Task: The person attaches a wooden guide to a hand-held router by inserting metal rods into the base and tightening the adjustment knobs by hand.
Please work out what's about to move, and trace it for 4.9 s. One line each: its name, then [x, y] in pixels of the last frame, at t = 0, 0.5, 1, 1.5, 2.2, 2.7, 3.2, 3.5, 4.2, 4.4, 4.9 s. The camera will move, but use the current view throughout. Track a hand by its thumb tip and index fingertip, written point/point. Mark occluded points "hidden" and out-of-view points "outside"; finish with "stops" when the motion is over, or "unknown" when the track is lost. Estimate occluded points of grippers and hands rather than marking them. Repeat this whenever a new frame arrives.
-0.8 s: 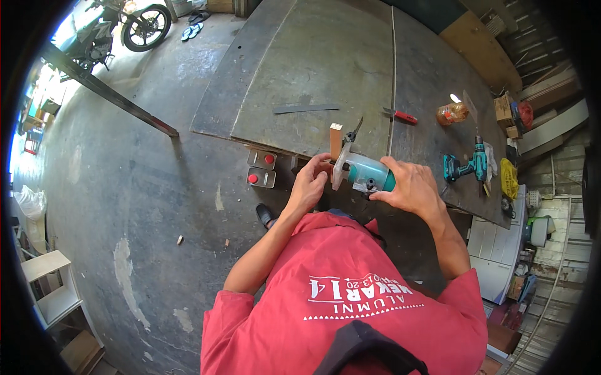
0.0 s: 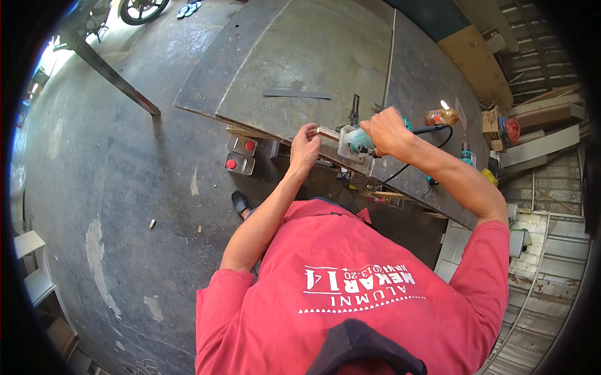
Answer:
left hand: [318, 137]/[315, 123] [333, 157]/[341, 136] [330, 160]/[340, 140] [327, 158]/[340, 138] [333, 160]/[340, 136] [336, 158]/[340, 132] [326, 139]/[332, 128] [333, 133]/[332, 127] [336, 129]/[335, 123] [335, 130]/[333, 126] [332, 131]/[332, 127]
right hand: [382, 148]/[376, 131] [369, 144]/[368, 137] [333, 183]/[338, 175] [336, 213]/[342, 211] [367, 141]/[384, 125] [362, 143]/[365, 131] [359, 145]/[364, 134] [373, 140]/[376, 128] [377, 142]/[375, 126] [374, 138]/[381, 124] [365, 132]/[387, 123]

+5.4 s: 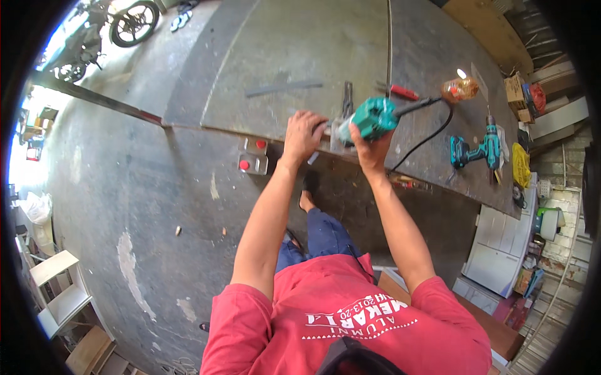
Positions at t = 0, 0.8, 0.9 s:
left hand: [322, 127]/[324, 120] [273, 147]/[275, 142] [273, 156]/[275, 151]
right hand: [349, 126]/[377, 110] [363, 137]/[375, 116] [368, 136]/[377, 115]

